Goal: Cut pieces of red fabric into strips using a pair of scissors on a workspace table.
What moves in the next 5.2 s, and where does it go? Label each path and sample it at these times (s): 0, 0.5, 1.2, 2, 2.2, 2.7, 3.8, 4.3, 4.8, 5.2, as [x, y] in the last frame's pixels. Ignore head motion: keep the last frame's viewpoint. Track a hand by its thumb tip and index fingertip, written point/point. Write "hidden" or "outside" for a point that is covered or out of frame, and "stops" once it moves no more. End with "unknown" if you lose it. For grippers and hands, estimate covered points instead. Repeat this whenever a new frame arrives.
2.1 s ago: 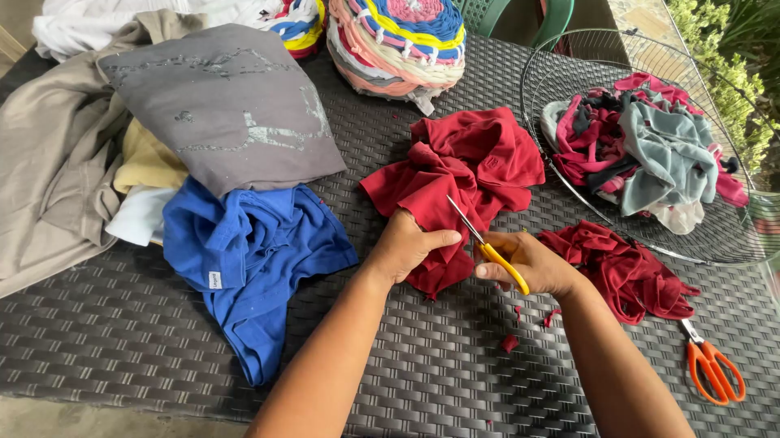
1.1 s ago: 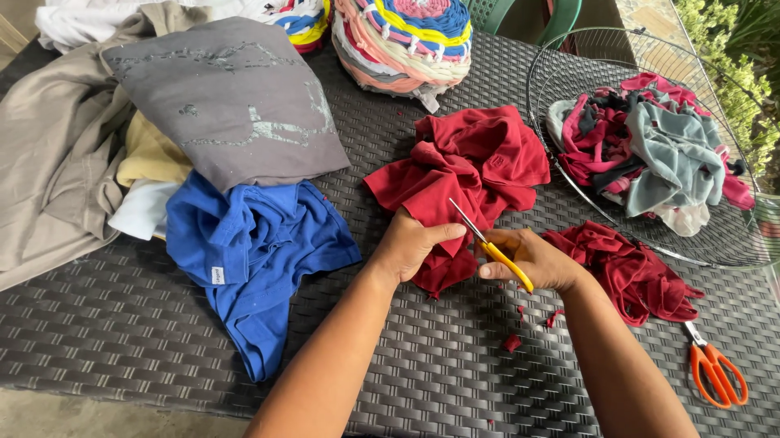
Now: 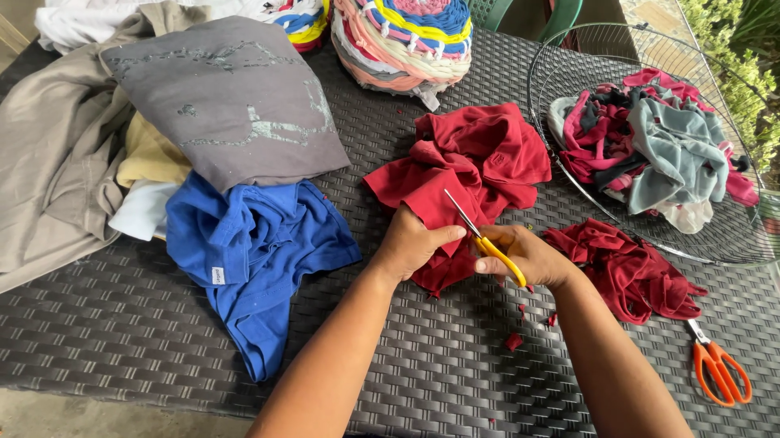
left hand: [466, 233]/[454, 202] [454, 214]/[447, 195] [447, 208]/[443, 192] [454, 218]/[445, 197] [458, 221]/[450, 200] [451, 205]/[440, 194] [461, 216]/[446, 191] [451, 209]/[437, 187] [452, 205]/[439, 194] [450, 206]/[436, 182]
right hand: [474, 269]/[483, 261] [481, 275]/[493, 270] [481, 269]/[490, 267] [476, 269]/[486, 265] [470, 263]/[480, 258] [474, 264]/[480, 261] [465, 258]/[473, 256] stops

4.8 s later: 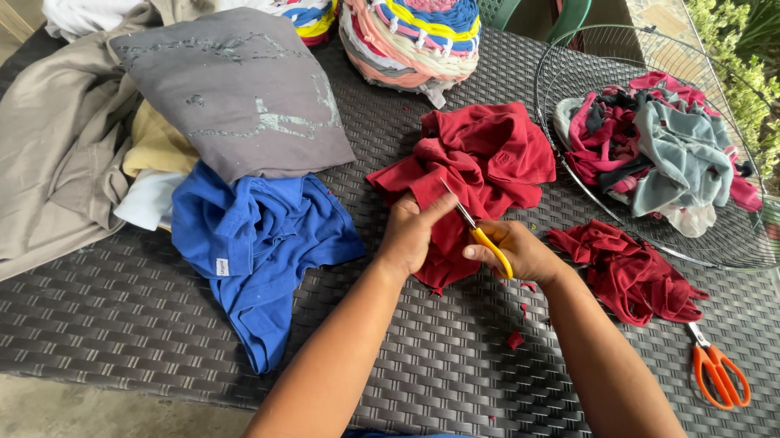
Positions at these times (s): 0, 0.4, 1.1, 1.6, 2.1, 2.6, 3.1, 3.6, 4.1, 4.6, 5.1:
yellow-handled scissors: [477, 230] [475, 229] [471, 225] [474, 226] [475, 234] [469, 227] [466, 223] [467, 223] [467, 231] [531, 189] [547, 144]
large red fabric garment: [466, 178] [465, 177] [466, 175] [467, 175] [466, 175] [464, 177] [464, 177] [466, 176] [464, 175] [463, 178] [455, 190]
left hand: [458, 205]/[446, 192] [457, 205]/[443, 181] [470, 213]/[452, 187] [471, 219]/[450, 188] [462, 202]/[448, 185] [445, 192]/[436, 174] [448, 200]/[437, 177] [459, 208]/[447, 179] [453, 196]/[444, 190] [433, 188]/[427, 177] [440, 200]/[438, 182]
right hand: [468, 255]/[482, 257] [466, 259]/[477, 257] [462, 254]/[477, 251] [467, 254]/[479, 255] [465, 256]/[482, 260] [461, 253]/[473, 254] [457, 249]/[469, 250] [456, 249]/[471, 251] [459, 254]/[472, 260] [516, 222]/[519, 206] [510, 139]/[522, 136]

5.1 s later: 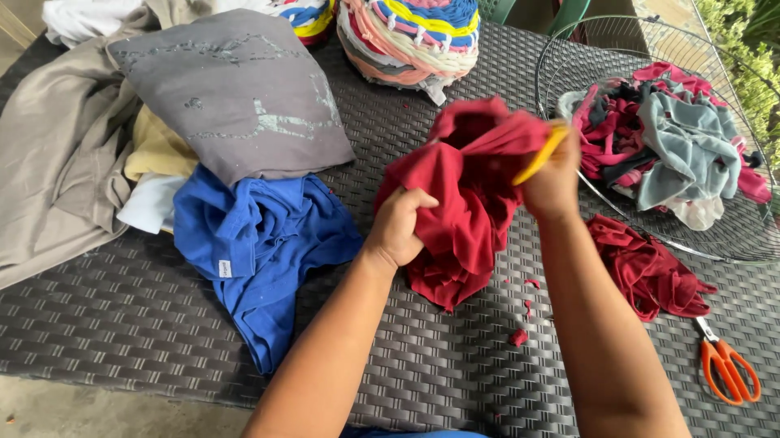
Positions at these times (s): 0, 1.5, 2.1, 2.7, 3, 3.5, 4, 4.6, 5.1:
yellow-handled scissors: [555, 136] [531, 248] [515, 252] [509, 263] [510, 248] [489, 237] [480, 237] [472, 240] [469, 224]
large red fabric garment: [461, 185] [471, 193] stops
left hand: [445, 196]/[443, 178] [412, 150]/[438, 152] [418, 142]/[444, 144] [415, 140]/[443, 146] [416, 139]/[445, 148] [416, 143]/[446, 151] [420, 147]/[453, 162] [459, 196]/[451, 163] [453, 200]/[450, 168]
right hand: [516, 132]/[529, 128] [524, 280]/[515, 263] [507, 281]/[522, 281] [508, 304]/[508, 288] [507, 279]/[507, 277] [479, 268]/[482, 260] [458, 262]/[473, 260] [452, 263]/[469, 262] [452, 250]/[471, 247]

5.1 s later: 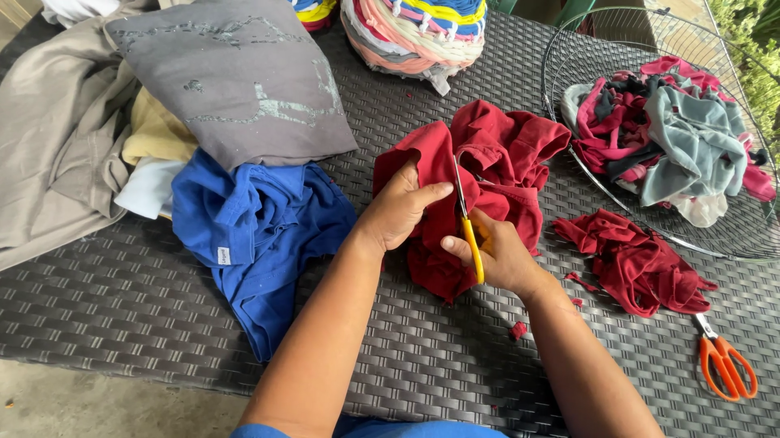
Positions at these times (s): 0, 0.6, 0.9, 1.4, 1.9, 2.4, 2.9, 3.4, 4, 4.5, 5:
yellow-handled scissors: [466, 219] [463, 217] [463, 215] [466, 216] [467, 217] [468, 228] [468, 233] [469, 229] [471, 231] [473, 233] [474, 225]
left hand: [449, 194]/[447, 162] [448, 190]/[436, 151] [452, 195]/[441, 153] [454, 206]/[444, 161] [460, 200]/[450, 162] [449, 201]/[444, 164] [443, 205]/[441, 165] [452, 221]/[450, 174] [446, 205]/[444, 166] [449, 201]/[445, 162] [457, 212]/[454, 166]
right hand: [448, 244]/[467, 242] [441, 244]/[457, 242] [444, 240]/[460, 242] [449, 238]/[464, 243] [450, 241]/[465, 244] [453, 252]/[468, 255] [455, 256]/[472, 260] [456, 252]/[471, 255] [461, 260]/[473, 251] [463, 257]/[478, 258] [464, 251]/[476, 251]

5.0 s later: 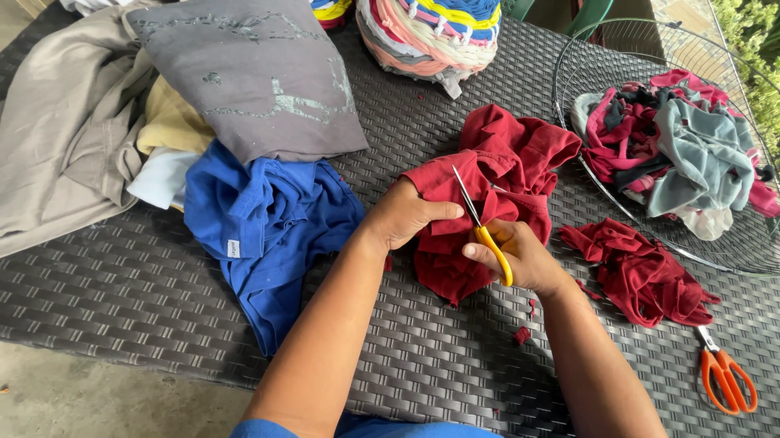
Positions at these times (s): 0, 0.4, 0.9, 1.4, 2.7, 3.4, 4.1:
left hand: [465, 213]/[465, 167] [450, 196]/[449, 169] [452, 204]/[454, 172] [455, 209]/[457, 171] [456, 224]/[461, 182] [451, 199]/[450, 173] [466, 209]/[464, 178]

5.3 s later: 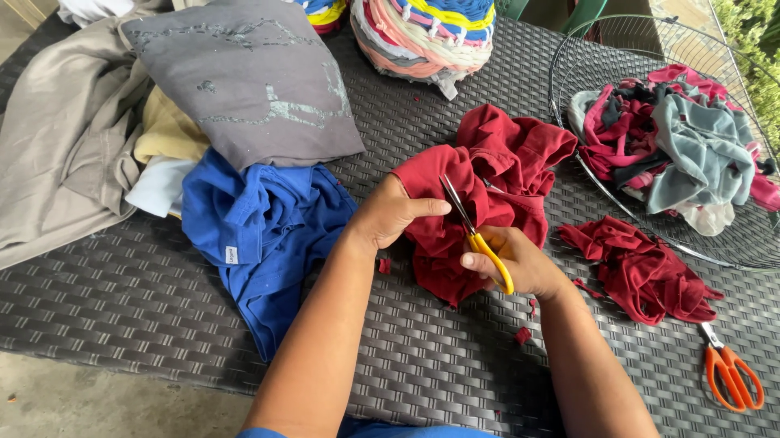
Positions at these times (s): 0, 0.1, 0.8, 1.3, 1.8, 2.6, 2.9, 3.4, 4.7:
yellow-handled scissors: [474, 235] [475, 235] [467, 228] [467, 228] [468, 236] [503, 153] [741, 112] [534, 142] [499, 253]
large red fabric garment: [479, 192] [480, 190] [481, 189] [480, 190] [482, 191] [481, 209] [515, 135] [480, 204] [493, 158]
left hand: [454, 211]/[452, 160] [450, 211]/[448, 156] [457, 228]/[461, 181] [459, 230]/[462, 186] [452, 198]/[452, 176] [483, 256]/[493, 203] [430, 200]/[420, 169] [492, 277]/[497, 227] [439, 159]/[461, 164]
right hand: [466, 263]/[475, 261] [466, 264]/[478, 264] [451, 255]/[465, 266] [447, 253]/[468, 264] [454, 259]/[474, 265] [490, 173]/[511, 153] [583, 113]/[602, 111] [489, 142]/[518, 145] [489, 288]/[488, 266]

